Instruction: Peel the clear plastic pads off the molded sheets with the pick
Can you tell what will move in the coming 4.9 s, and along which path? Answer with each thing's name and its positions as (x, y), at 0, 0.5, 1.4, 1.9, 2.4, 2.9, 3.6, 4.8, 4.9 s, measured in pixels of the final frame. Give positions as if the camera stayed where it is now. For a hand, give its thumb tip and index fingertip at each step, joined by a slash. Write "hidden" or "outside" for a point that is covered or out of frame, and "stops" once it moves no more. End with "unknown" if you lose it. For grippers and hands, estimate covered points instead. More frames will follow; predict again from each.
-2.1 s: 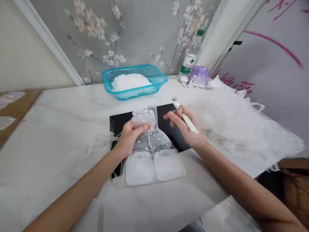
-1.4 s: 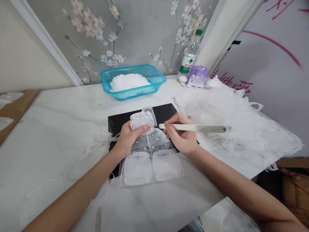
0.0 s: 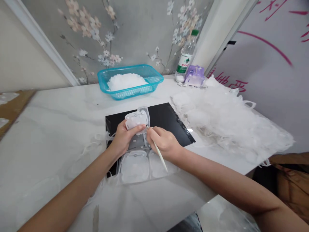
white pick tool: (158, 151) (173, 142) (160, 135) (160, 136) (166, 135) (176, 128) (189, 113) (178, 131) (180, 129)
clear plastic pad: (137, 121) (138, 121) (139, 122) (141, 123) (140, 124) (151, 132) (149, 131) (142, 124) (143, 125)
left hand: (146, 126)/(142, 122) (148, 126)/(143, 121) (148, 126)/(143, 121) (150, 127)/(143, 119) (149, 129)/(146, 120) (154, 129)/(148, 138) (149, 124)/(149, 131) (141, 119)/(139, 120) (144, 121)/(142, 122)
right hand: (151, 133)/(147, 138) (156, 130)/(156, 136) (155, 128)/(156, 130) (160, 127)/(156, 128) (153, 128)/(159, 128) (160, 113)/(158, 121) (169, 105)/(174, 113) (159, 125)/(157, 128) (159, 122)/(157, 125)

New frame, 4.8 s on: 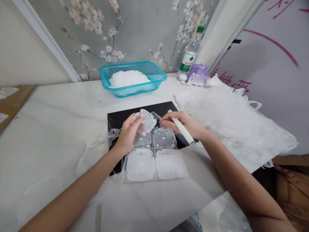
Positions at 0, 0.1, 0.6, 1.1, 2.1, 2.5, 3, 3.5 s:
white pick tool: (182, 130) (184, 128) (181, 127) (222, 106) (200, 136) (182, 116) (178, 121) (181, 119)
molded clear plastic sheet: (153, 149) (153, 149) (153, 149) (153, 150) (148, 143) (150, 150) (150, 151) hidden
clear plastic pad: (145, 122) (146, 123) (154, 124) hidden hidden hidden hidden hidden
clear plastic pad: (163, 137) (163, 137) (163, 137) (163, 137) (151, 122) (154, 121) (153, 123) hidden
left hand: (145, 117)/(143, 118) (147, 119)/(145, 121) (153, 125)/(152, 124) (168, 149)/(164, 134) (141, 125)/(142, 115) (157, 139)/(148, 117) (156, 139)/(148, 117) unknown
right hand: (163, 123)/(161, 127) (163, 120)/(161, 124) (164, 120)/(167, 123) (216, 85)/(197, 87) (179, 153)/(185, 143) (162, 120)/(168, 121) (161, 130)/(162, 129) (166, 128)/(167, 127)

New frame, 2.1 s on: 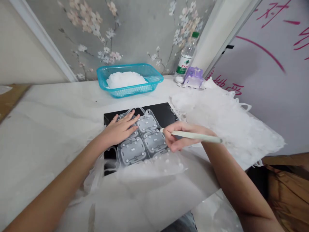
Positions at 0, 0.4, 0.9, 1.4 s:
white pick tool: (192, 135) (176, 116) (172, 122) (175, 119)
molded clear plastic sheet: (144, 143) (145, 150) (145, 151) hidden
left hand: (137, 126)/(138, 116) (152, 139)/(144, 118) (152, 139)/(144, 118) unknown
right hand: (172, 152)/(179, 143) (157, 120)/(163, 121) (156, 130)/(158, 129) (161, 128)/(162, 128)

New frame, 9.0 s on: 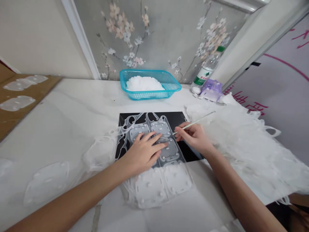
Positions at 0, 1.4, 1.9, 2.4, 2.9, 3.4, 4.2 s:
white pick tool: (193, 123) (194, 125) (174, 138) (177, 139) (176, 140) (174, 139) (177, 142)
left hand: (159, 150)/(168, 146) (160, 151)/(168, 146) (160, 154)/(166, 153) (157, 165)/(171, 165) (155, 166)/(170, 169) (158, 152)/(166, 152) (166, 179)/(174, 169)
right hand: (176, 128)/(176, 133) (174, 131)/(175, 137) (168, 137)/(164, 133) (168, 139)/(165, 137) (168, 138)/(165, 138) (168, 135)/(166, 135) (168, 142)/(165, 138)

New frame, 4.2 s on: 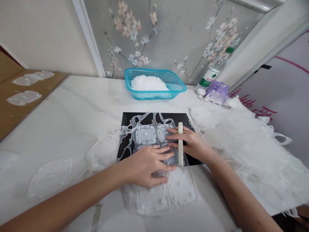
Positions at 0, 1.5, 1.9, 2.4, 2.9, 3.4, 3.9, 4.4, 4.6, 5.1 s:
left hand: (167, 181)/(176, 171) (154, 174)/(173, 168) (154, 175)/(173, 170) (163, 156)/(168, 153) (159, 148)/(165, 148) (153, 148)/(164, 149) (152, 142)/(161, 142) (158, 144)/(160, 142) (157, 144)/(161, 145) (156, 145)/(164, 145)
right hand: (171, 144)/(167, 140) (171, 135)/(169, 136) (173, 143)/(166, 137) (170, 141)/(164, 139) (169, 142)/(162, 141) (173, 148)/(164, 138) (173, 141)/(169, 141) (171, 141)/(175, 143) (170, 140)/(176, 142) (169, 145)/(164, 143)

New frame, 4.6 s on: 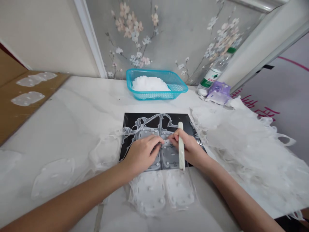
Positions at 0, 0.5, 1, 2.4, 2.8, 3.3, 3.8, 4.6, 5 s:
white pick tool: (181, 146) (182, 148) (185, 149) (183, 141) (192, 135) (177, 143) (188, 135) (210, 136) (200, 142)
clear plastic pad: (169, 136) (170, 137) (172, 136) (172, 136) (178, 132) (172, 138) (179, 130) (185, 131) (180, 137)
left hand: (158, 145)/(163, 145) (158, 145)/(165, 146) (161, 156)/(171, 153) (160, 161)/(171, 160) (160, 160)/(172, 158) (161, 161)/(169, 158) (164, 159)/(175, 154) (164, 147)/(168, 132) (166, 147)/(159, 152)
right hand: (172, 140)/(178, 142) (171, 145)/(166, 144) (175, 146)/(169, 145) (175, 134)/(174, 134) (183, 127)/(183, 129) (166, 146)/(164, 133) (182, 125)/(180, 128) (197, 123)/(194, 131) (176, 137)/(187, 137)

